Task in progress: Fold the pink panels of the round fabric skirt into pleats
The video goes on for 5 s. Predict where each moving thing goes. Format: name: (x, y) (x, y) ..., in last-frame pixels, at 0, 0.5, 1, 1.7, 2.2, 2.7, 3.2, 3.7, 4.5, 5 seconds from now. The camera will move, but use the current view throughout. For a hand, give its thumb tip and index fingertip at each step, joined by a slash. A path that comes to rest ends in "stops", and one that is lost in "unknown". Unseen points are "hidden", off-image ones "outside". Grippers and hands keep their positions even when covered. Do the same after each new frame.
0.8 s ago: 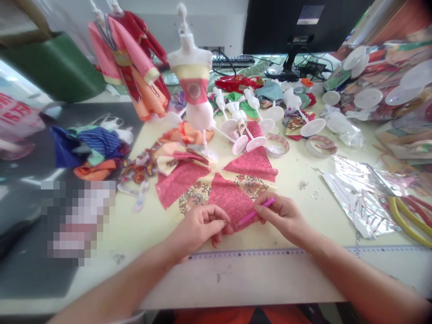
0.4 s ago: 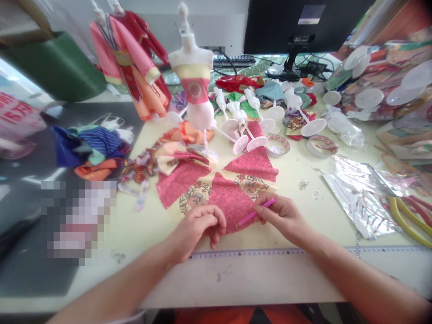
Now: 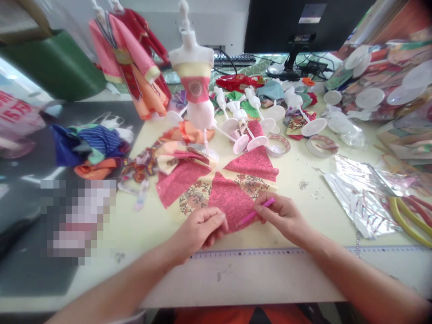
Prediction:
pink pen: (257, 212) (256, 212) (257, 211) (255, 213) (255, 213) (257, 209) (259, 207) (265, 202) (273, 208) (273, 209)
left hand: (227, 215)/(225, 231) (232, 229)/(232, 236) (231, 238)/(237, 239) (226, 240)/(238, 227) (225, 243)/(238, 230) (224, 243)/(236, 232) (226, 241)/(238, 228) (227, 224)/(236, 226) (229, 226)/(232, 209) (231, 227)/(231, 212)
right hand: (255, 205)/(258, 214) (254, 205)/(257, 215) (255, 206)/(257, 215) (254, 207)/(256, 215) (253, 206)/(256, 215) (257, 203)/(258, 210) (259, 202)/(259, 209) (263, 197)/(263, 202) (274, 208)/(269, 206) (274, 211)/(270, 208)

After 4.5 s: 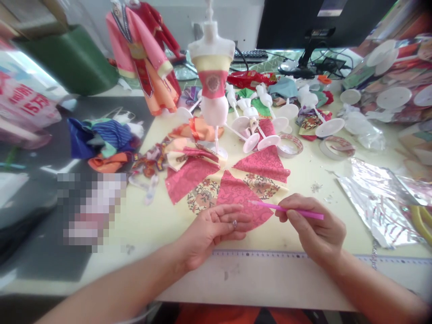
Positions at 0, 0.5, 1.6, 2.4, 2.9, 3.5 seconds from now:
pink pen: (288, 210) (287, 211) (283, 212) (280, 216) (280, 218) (281, 234)
small silver bead: (235, 223) (238, 225) (225, 220) (225, 219) (225, 220) (230, 218)
left hand: (239, 225)/(241, 209) (241, 227)/(241, 211) (240, 226)/(238, 213) (231, 227)/(239, 213) (239, 228)/(239, 213) (231, 213)/(238, 205)
right hand: (288, 210)/(283, 207) (288, 213)/(284, 209) (284, 213)/(278, 210) (280, 217)/(275, 214) (280, 220)/(274, 214) (282, 237)/(271, 235)

